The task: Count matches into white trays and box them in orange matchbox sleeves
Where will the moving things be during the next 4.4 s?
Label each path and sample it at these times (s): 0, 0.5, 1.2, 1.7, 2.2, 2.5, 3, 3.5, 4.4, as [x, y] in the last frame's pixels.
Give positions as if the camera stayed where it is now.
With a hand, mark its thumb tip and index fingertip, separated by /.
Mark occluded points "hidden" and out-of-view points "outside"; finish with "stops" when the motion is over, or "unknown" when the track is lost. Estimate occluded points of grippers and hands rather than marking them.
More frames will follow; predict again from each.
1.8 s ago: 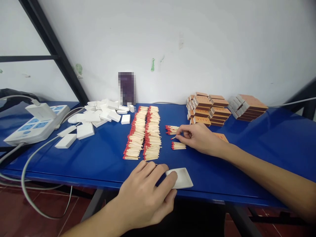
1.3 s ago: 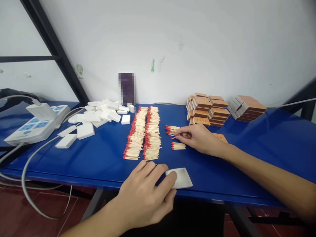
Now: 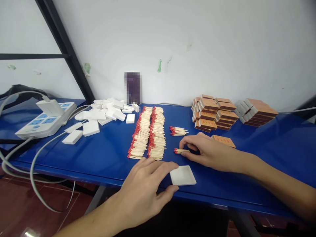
white matchbox tray: [183, 175] [181, 174] [180, 173] [178, 171] [177, 174] [178, 170] [180, 173] [177, 171] [184, 176]
small bunch of red-tipped matches: [181, 151] [183, 150] [180, 151] [179, 164] [179, 175] [177, 175] [179, 178] [176, 175] [185, 183]
small bunch of red-tipped matches: [179, 152] [179, 152] [179, 152] [179, 152] [179, 152] [179, 152] [182, 153] [176, 171] [186, 180]
left hand: [173, 185]/[179, 169] [172, 184]/[177, 166] [171, 182]/[177, 165] [170, 179]/[173, 155] [173, 182]/[179, 169] [169, 177]/[176, 170] [173, 181]/[178, 167] [170, 175]/[177, 161] [174, 184]/[183, 173]
right hand: [180, 152]/[184, 154] [182, 151]/[185, 153] [183, 152]/[183, 154] [185, 164]/[183, 165] [180, 179]/[179, 183] [186, 159]/[180, 158] [184, 153]/[189, 156] [182, 172]/[181, 174] [183, 133]/[180, 132]

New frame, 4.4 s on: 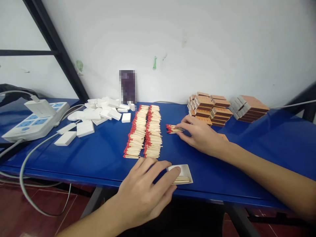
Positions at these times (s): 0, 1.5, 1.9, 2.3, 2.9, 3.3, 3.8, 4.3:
right hand: [179, 131]/[176, 130] [178, 140]/[175, 142] [179, 144]/[174, 146] [180, 142]/[177, 145] [180, 140]/[179, 142] [178, 142]/[179, 144] [176, 136]/[176, 140] [172, 137]/[173, 139]

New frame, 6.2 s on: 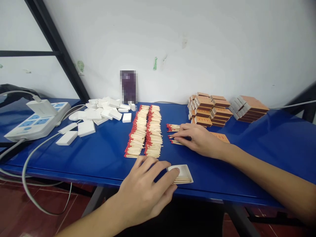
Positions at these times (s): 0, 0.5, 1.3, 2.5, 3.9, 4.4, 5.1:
white matchbox tray: [181, 174] [181, 174] [182, 174] [180, 174] [179, 173] [174, 168] [176, 171]
small bunch of red-tipped matches: [177, 142] [177, 142] [177, 142] [177, 142] [178, 144] [177, 144] [176, 170]
left hand: [173, 182]/[179, 173] [172, 182]/[179, 173] [168, 176]/[177, 171] [169, 177]/[177, 171] [171, 180]/[180, 168] [166, 173]/[172, 160] [169, 177]/[174, 167]
right hand: [176, 138]/[171, 140] [176, 137]/[177, 141] [176, 132]/[173, 132] [178, 133]/[177, 136] [177, 145]/[175, 146] [177, 144]/[178, 149] [176, 171]/[173, 175]

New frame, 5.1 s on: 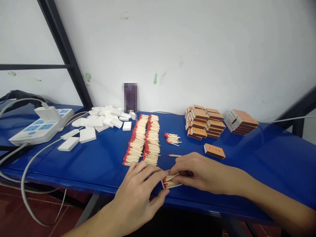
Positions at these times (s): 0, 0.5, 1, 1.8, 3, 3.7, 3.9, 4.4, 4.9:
left hand: [165, 187]/[170, 176] [165, 186]/[172, 178] [166, 190]/[171, 174] [166, 190]/[171, 184] stops
right hand: [172, 180]/[170, 184] [175, 176]/[175, 181] [178, 156]/[179, 159] [176, 155]/[180, 159] [178, 144]/[177, 147] [180, 144]/[179, 146] [177, 145]/[176, 146] [175, 143]/[173, 143] [177, 147]/[176, 150]

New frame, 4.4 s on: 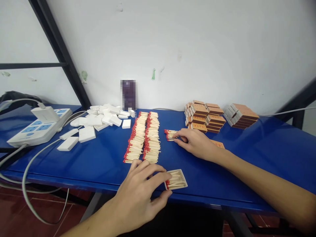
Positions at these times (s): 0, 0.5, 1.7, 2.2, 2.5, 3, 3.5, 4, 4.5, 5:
right hand: [176, 139]/[173, 139] [178, 143]/[177, 146] [177, 138]/[175, 140] [176, 139]/[176, 143] [177, 138]/[177, 142] [175, 138]/[170, 137] [176, 138]/[169, 138] [175, 138]/[169, 140] [175, 138]/[171, 140] [175, 141]/[175, 147]

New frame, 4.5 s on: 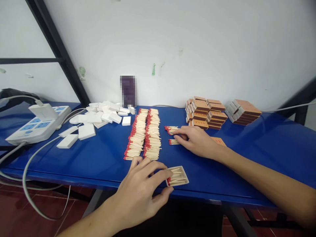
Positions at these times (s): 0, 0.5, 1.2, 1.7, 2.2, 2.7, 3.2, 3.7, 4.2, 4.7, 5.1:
white matchbox tray: [177, 176] [177, 176] [178, 176] [177, 176] [177, 176] [176, 174] [173, 172] [171, 172] [175, 173] stops
small bunch of red-tipped matches: [175, 142] [175, 142] [175, 142] [175, 142] [174, 142] [175, 146] [175, 147] [172, 169] [174, 172] [176, 175] [176, 174]
left hand: [169, 184]/[173, 179] [169, 183]/[174, 178] [170, 183]/[174, 178] [169, 183]/[174, 178] [169, 183]/[174, 177] [167, 182]/[173, 164] [166, 179]/[171, 161] [165, 180]/[171, 162] [168, 181]/[173, 171] [168, 184]/[176, 170] [168, 184]/[174, 167]
right hand: [176, 135]/[172, 137] [175, 138]/[175, 144] [177, 135]/[173, 135] [177, 137]/[174, 139] [178, 140]/[174, 140] [174, 146]/[178, 149] [174, 146]/[174, 150] [173, 171]/[169, 171] [179, 159]/[176, 160] [180, 154]/[181, 156] [183, 155]/[184, 156]

